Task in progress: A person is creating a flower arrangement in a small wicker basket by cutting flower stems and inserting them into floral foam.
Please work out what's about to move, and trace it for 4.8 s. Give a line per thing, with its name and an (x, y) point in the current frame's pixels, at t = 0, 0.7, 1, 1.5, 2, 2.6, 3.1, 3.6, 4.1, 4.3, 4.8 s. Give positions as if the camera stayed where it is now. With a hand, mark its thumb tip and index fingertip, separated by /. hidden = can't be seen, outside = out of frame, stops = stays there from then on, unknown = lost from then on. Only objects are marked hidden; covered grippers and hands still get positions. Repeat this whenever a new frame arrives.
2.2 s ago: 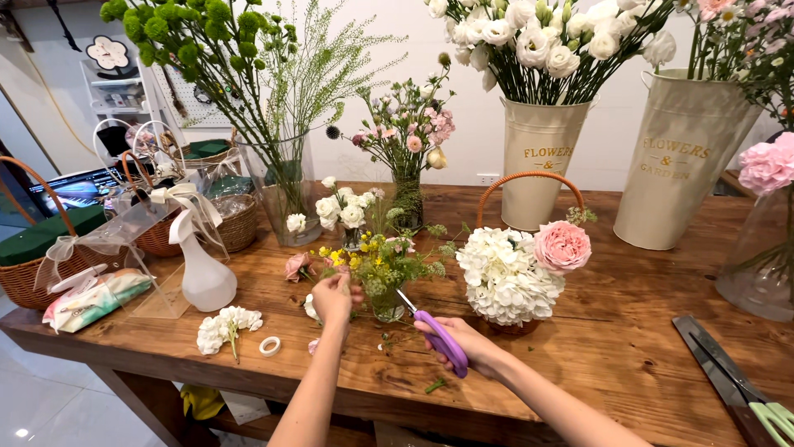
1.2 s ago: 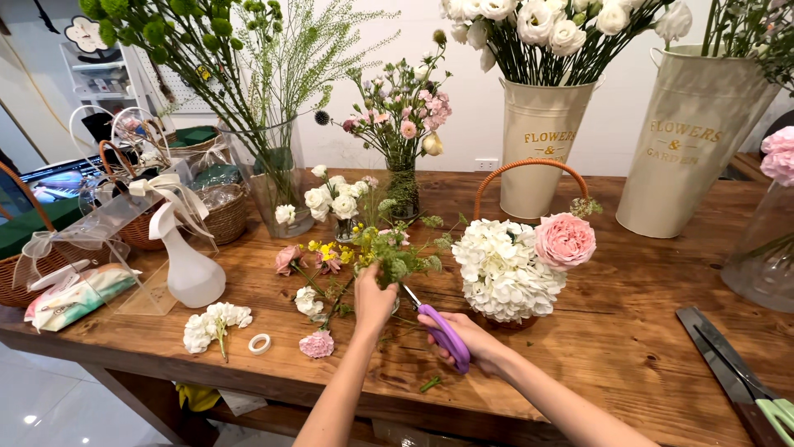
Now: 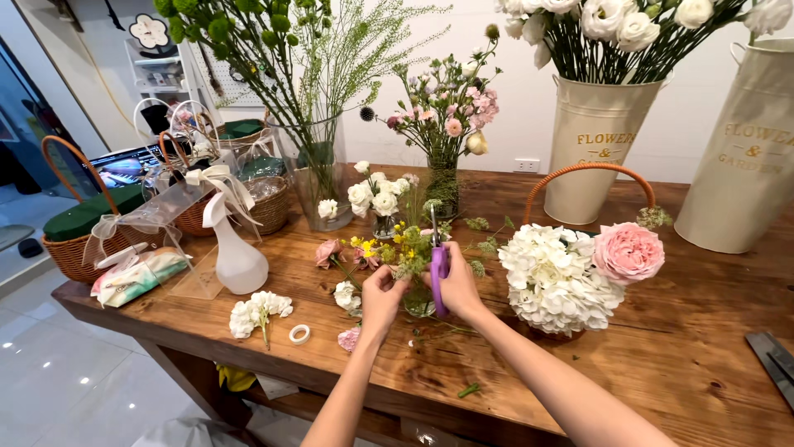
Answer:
purple-handled scissors: (438, 263) (501, 239) (531, 243) (506, 291) (488, 348) (554, 375) (535, 392) (573, 399) (547, 393) stops
branching green lace-flower stem: (416, 255) (460, 232) (479, 257) (470, 302) (451, 309) (477, 337) (483, 345) (527, 346) (498, 351) stops
left hand: (409, 277)/(405, 273) (406, 277)/(407, 267) (397, 296)/(395, 265) (467, 311)/(470, 305) (435, 284)/(443, 287) (476, 331)/(478, 332) (475, 319)/(475, 326) (537, 326)/(533, 334) (497, 317)/(498, 324) (496, 321)/(498, 326) (495, 325)/(496, 331)
right hand: (417, 279)/(431, 254) (468, 240)/(487, 221) (496, 243)/(513, 221) (477, 298)/(488, 268) (467, 356)/(469, 339) (523, 368)/(525, 372) (525, 348)/(513, 395) (567, 353)/(548, 401) (536, 347)/(522, 396) (534, 344)/(517, 388) (528, 355)/(521, 393)

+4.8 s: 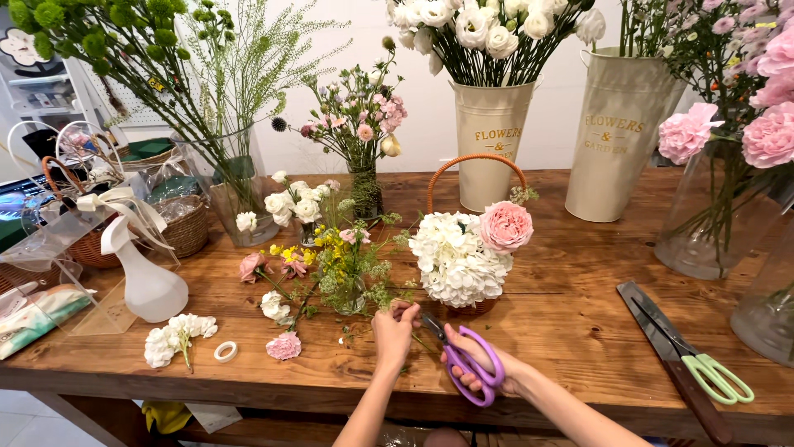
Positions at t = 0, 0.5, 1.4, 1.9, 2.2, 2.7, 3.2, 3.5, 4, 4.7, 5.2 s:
purple-handled scissors: (462, 355) (481, 347) (491, 353) stops
short green lace-flower sprig: (399, 288) (400, 227) (456, 213) (461, 213) (462, 211) (462, 211) (463, 219) (465, 221) (455, 218) stops
left hand: (417, 306)/(418, 311) (424, 246)/(425, 248) (446, 237)/(445, 235) (447, 235)/(447, 228) (451, 235)/(449, 226) (446, 231)/(448, 223) (449, 238)/(448, 228) (452, 239)/(452, 229) (437, 218)/(434, 197) (434, 235)/(453, 204) (402, 238)/(419, 208)
right hand: (445, 327)/(443, 362) (475, 353)/(481, 350) (500, 335)/(503, 327) (501, 335)/(501, 324) (501, 336)/(501, 325) (501, 336)/(502, 326) (501, 338)/(502, 327) (502, 338)/(502, 327) (503, 337)/(501, 326) (488, 342)/(483, 332) (490, 373)/(493, 337)

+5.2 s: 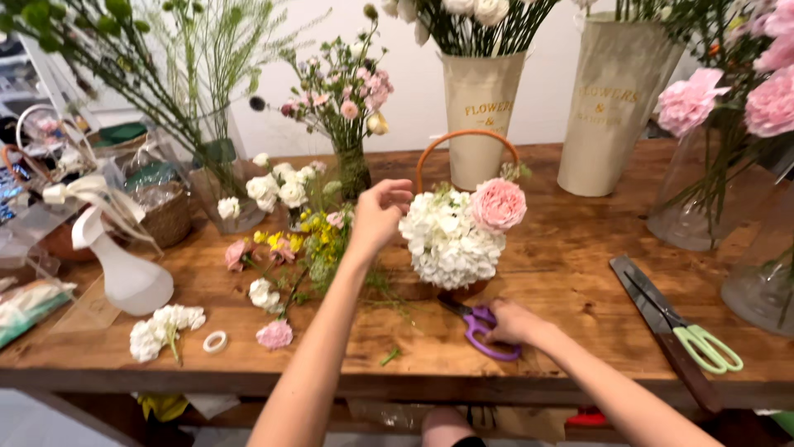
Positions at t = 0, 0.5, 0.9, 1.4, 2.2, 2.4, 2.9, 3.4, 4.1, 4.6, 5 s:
branching green lace-flower stem: (390, 302) (390, 302) (390, 302) (394, 299) (414, 296) (391, 324) (388, 327) (388, 327) (388, 327) (389, 319) (375, 282)
left hand: (393, 214)/(410, 183) (339, 324)/(350, 311) (349, 309)/(348, 297) (346, 287)/(340, 284) (394, 281)/(391, 278) (367, 292)/(362, 291) (350, 275)/(374, 291) (384, 328)/(362, 316) (369, 325)/(367, 328) (364, 327)/(360, 336) (367, 300)/(364, 298)

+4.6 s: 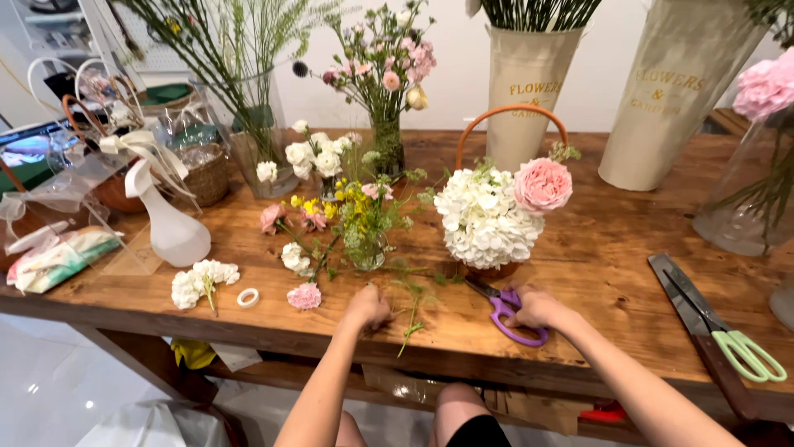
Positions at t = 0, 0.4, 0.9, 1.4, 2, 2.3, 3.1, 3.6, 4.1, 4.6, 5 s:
branching green lace-flower stem: (412, 298) (401, 260) (431, 261) (443, 268) (437, 272) (426, 296) stops
wispy green lace-flower sprig: hidden hidden hidden hidden hidden hidden (381, 210) (389, 211) (381, 174) (403, 196) (413, 245)
left hand: (386, 304)/(380, 312) (391, 278)/(388, 276) (414, 278)/(417, 273) (429, 275)/(428, 275) (404, 271)/(404, 270) (377, 242)/(364, 227) (397, 227)/(397, 226) (398, 224)/(386, 221) (359, 173)/(360, 181) (383, 194)/(388, 195) (389, 238)/(402, 243)
right hand: (507, 326)/(509, 293) (503, 324)/(504, 290) (501, 325)/(504, 291) (501, 325)/(504, 291) (502, 326)/(506, 293) (504, 327)/(506, 293) (503, 330)/(506, 297) (503, 328)/(504, 296) (501, 329)/(502, 296) (463, 291)/(468, 287) (413, 301)/(414, 304)

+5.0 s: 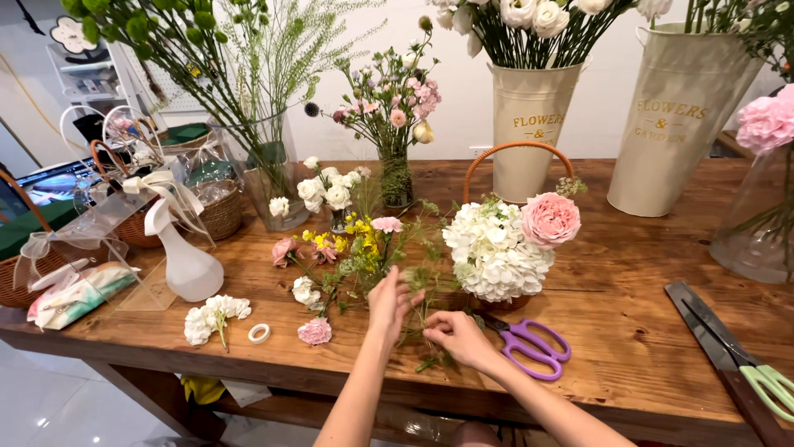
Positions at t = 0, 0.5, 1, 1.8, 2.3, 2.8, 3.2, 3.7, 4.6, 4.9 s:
purple-handled scissors: (524, 341) (524, 341) (524, 341) (524, 341) (524, 341) (524, 341) (524, 341) (525, 342) (512, 343) (554, 335)
wispy green lace-flower sprig: (422, 276) (433, 284) (435, 289) (534, 311) (570, 274) (569, 272) (551, 295) (444, 290) (454, 300) (497, 301)
left hand: (398, 269)/(411, 274) (422, 308)/(422, 294) (425, 296)/(423, 302) (530, 328)/(531, 317) (534, 325)/(535, 315) (550, 309)/(548, 300) (543, 311)/(544, 308) (431, 289)/(430, 290) (463, 319)/(460, 316) (500, 320)/(498, 316)
right hand: (423, 332)/(424, 335) (458, 322)/(451, 318) (457, 320)/(452, 317) (528, 328)/(521, 323) (557, 284)/(551, 281) (558, 288)/(551, 278) (541, 340)/(533, 321) (525, 363)/(523, 330) (514, 359)/(505, 333) (557, 341)/(553, 317)

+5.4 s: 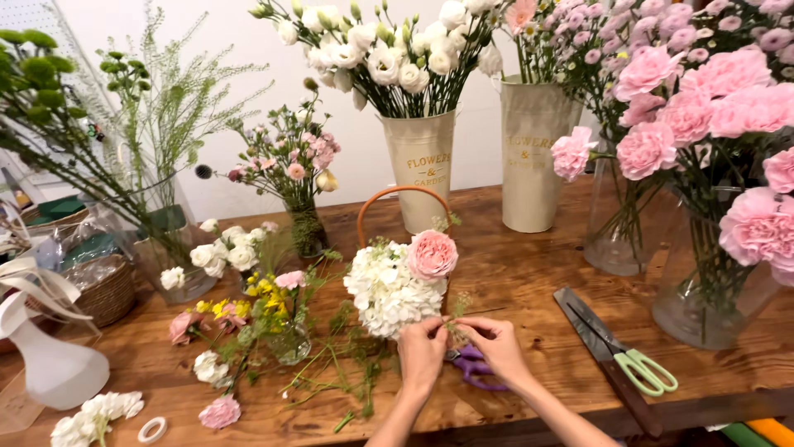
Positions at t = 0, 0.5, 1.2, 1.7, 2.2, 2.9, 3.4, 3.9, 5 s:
wispy green lace-flower sprig: (457, 313) (454, 307) (472, 265) (450, 290) (467, 278) (463, 282) (463, 265) (475, 274) (475, 264)
left hand: (444, 330)/(450, 320) (465, 318)/(462, 303) (399, 354)/(410, 346) (391, 360)/(402, 352) (379, 360)/(390, 352) stops
right hand: (458, 328)/(454, 321) (468, 311)/(462, 303) (464, 291)/(465, 290) (447, 309)/(447, 291) (454, 307)/(453, 300) (454, 302)/(452, 293) (453, 289)/(451, 284) (456, 285)/(453, 276) (458, 287)/(454, 278)

